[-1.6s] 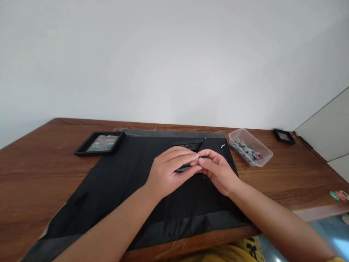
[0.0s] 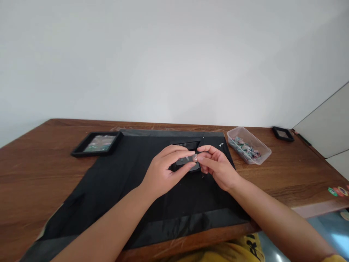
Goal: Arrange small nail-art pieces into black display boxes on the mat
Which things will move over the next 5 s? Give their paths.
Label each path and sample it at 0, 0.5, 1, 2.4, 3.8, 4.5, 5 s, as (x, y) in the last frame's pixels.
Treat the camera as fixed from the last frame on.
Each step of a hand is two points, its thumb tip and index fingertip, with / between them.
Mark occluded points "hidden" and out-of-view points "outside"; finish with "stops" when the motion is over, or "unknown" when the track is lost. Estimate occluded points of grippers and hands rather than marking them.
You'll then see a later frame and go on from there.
silvery decorated nail tip: (195, 159) (195, 158) (194, 158) (188, 159) (192, 158) stops
left hand: (192, 159)/(194, 155) (191, 159)/(194, 155) (191, 160)/(194, 155) (183, 151)/(178, 140) (178, 146)/(177, 145) stops
right hand: (196, 157)/(198, 152) (195, 156)/(197, 153) (192, 158)/(193, 162) (192, 161)/(196, 163) (224, 139)/(223, 140) (243, 144)/(241, 143) (248, 136)/(249, 130)

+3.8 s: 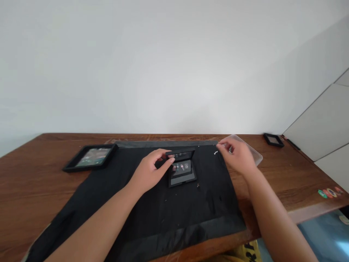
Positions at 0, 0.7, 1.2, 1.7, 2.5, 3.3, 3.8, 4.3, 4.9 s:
reddish jeweled nail tip: hidden hidden (241, 143) (219, 149) (193, 166) (194, 166) (191, 166) stops
right hand: (218, 147)/(217, 148) (237, 151)/(235, 150) (241, 143)/(241, 138) (218, 149)/(221, 141) (193, 170)/(192, 160) (202, 167)/(185, 167) (195, 166)/(181, 166) (194, 167)/(183, 162) (193, 168)/(184, 161)

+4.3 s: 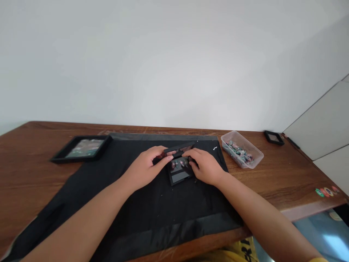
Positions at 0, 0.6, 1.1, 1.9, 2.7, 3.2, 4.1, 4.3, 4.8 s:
pink jeweled nail tip: hidden hidden hidden hidden hidden hidden (235, 140) (238, 135) (221, 138)
right hand: (191, 162)/(181, 157) (190, 163)/(182, 156) (190, 162)/(182, 156) (234, 141)/(231, 138) (230, 149)/(229, 150) (234, 146)/(232, 149) (236, 140)/(236, 141) (238, 137)/(236, 137) (223, 140)/(219, 139)

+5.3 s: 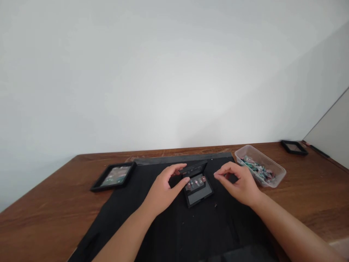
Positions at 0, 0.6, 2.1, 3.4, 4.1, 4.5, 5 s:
pink jeweled nail tip: (215, 175) (209, 184) (206, 188) (202, 185) (204, 189) (204, 187) (180, 219)
left hand: (186, 176)/(185, 166) (186, 186)/(180, 192) (209, 190)/(204, 195) (203, 183)/(201, 188) (204, 184)/(204, 186) (204, 185)/(206, 185) (180, 229)/(175, 222)
right hand: (217, 173)/(217, 176) (210, 182)/(210, 186) (204, 195)/(200, 182) (204, 188)/(200, 185) (196, 202)/(204, 204) (196, 196)/(200, 199) (205, 187)/(205, 191)

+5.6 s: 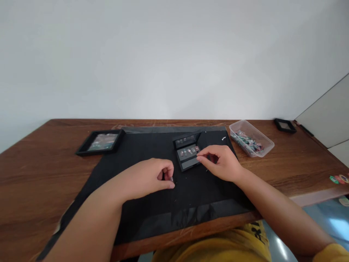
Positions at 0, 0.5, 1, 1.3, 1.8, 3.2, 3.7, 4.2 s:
pink jeweled nail tip: (172, 180) (183, 161) (184, 161) (186, 160) (182, 165) (183, 163) (184, 162) (184, 161)
left hand: (173, 184)/(166, 183) (186, 161)/(181, 165) (186, 159)/(178, 167) (188, 159)/(181, 164) (185, 170)/(183, 161) (186, 166)/(182, 163) (186, 163)/(183, 161) (185, 159)/(182, 158)
right hand: (197, 158)/(196, 160) (197, 161)/(195, 161) (195, 163)/(194, 161) (194, 163)/(194, 161) (224, 134)/(223, 133) (240, 139)/(240, 139) (247, 137)/(242, 132) (248, 132)/(245, 132)

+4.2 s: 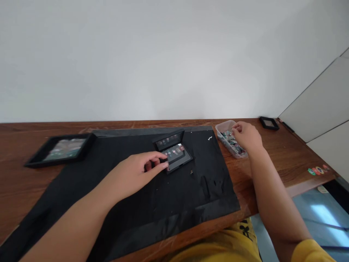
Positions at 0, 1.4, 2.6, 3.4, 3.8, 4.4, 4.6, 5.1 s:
green decorated nail tip: (233, 129) (179, 158) (175, 162) (173, 164) (172, 165) (173, 162) (174, 162) (176, 161)
left hand: (168, 163)/(166, 162) (161, 150)/(155, 148) (165, 153)/(161, 156) (165, 153)/(159, 158) (165, 154)/(159, 158) (164, 153)/(159, 158) (166, 158)/(159, 157) (169, 161)/(160, 155)
right hand: (234, 131)/(232, 131) (180, 160)/(178, 158) (175, 162)/(174, 162) (178, 160)/(174, 164) (172, 167)/(171, 165) (173, 164)/(171, 160) (173, 164)/(170, 160) (232, 131)/(227, 128)

